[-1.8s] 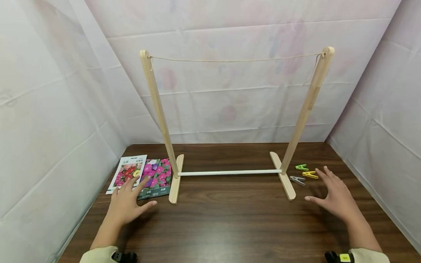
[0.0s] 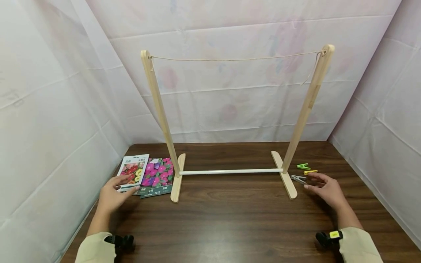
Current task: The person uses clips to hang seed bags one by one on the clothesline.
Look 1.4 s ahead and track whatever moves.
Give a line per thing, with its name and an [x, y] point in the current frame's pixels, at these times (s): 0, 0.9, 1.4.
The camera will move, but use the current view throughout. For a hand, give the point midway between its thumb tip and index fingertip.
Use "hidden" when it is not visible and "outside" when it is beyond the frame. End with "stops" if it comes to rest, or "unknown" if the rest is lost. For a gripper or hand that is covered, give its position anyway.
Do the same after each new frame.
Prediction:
left hand: [128, 182] [112, 184] [112, 187]

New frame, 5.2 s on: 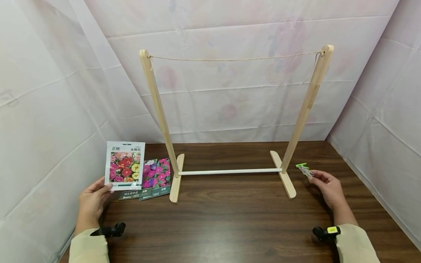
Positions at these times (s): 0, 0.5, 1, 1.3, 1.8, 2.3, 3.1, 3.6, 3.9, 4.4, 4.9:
white seed packet with red and yellow flowers: [124, 166] [127, 161] [132, 159] [139, 158] [141, 158] [141, 157] [143, 156] stops
gray clothespin: [307, 172] [308, 167] [309, 165] [307, 166] [287, 156] [272, 156] [242, 153] [229, 155] [225, 155] [222, 155] [217, 151]
left hand: [104, 180] [108, 176] [114, 174] [120, 173] stops
right hand: [305, 176] [308, 172] [310, 168] [309, 168] [289, 159] [275, 158] [245, 152] [232, 154] [228, 154] [226, 154] [219, 149]

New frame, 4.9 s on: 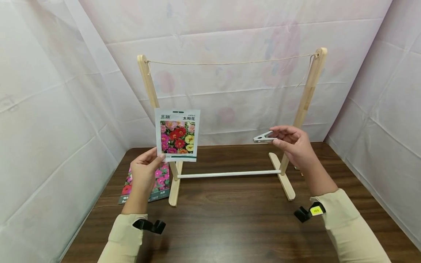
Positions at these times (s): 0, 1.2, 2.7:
gray clothespin: [264, 137] [246, 126] [214, 116]
right hand: [267, 136] [249, 124] [216, 113]

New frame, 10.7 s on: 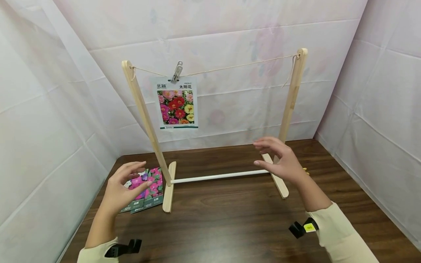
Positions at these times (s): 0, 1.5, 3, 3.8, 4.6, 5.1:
left hand: [141, 175] [118, 191] [111, 200] [107, 205] [111, 207] [112, 203]
right hand: [250, 156] [300, 163] [310, 174] [304, 176] [303, 176] [302, 179]

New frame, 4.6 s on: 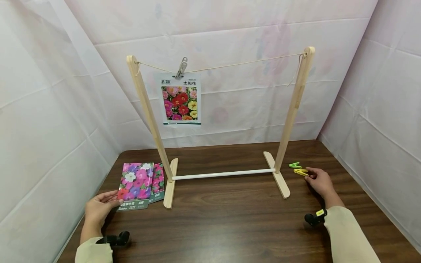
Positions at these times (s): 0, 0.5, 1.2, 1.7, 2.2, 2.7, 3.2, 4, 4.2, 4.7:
green seed packet with pink, purple and white petunias: [136, 186] [136, 185] [137, 183] [134, 180] [134, 178] [137, 178] [146, 176] [167, 172] [170, 170] [180, 164]
yellow clothespin: [301, 172] [301, 173] [303, 172] [302, 169] [301, 168] [299, 165] [296, 163] [288, 164] [287, 165] [283, 167]
left hand: [115, 198] [115, 195] [116, 191] [113, 189] [112, 190] [114, 191] [124, 188] [144, 185] [148, 183] [158, 178]
right hand: [303, 174] [302, 177] [303, 176] [303, 174] [301, 173] [299, 169] [296, 167] [289, 167] [288, 168] [284, 170]

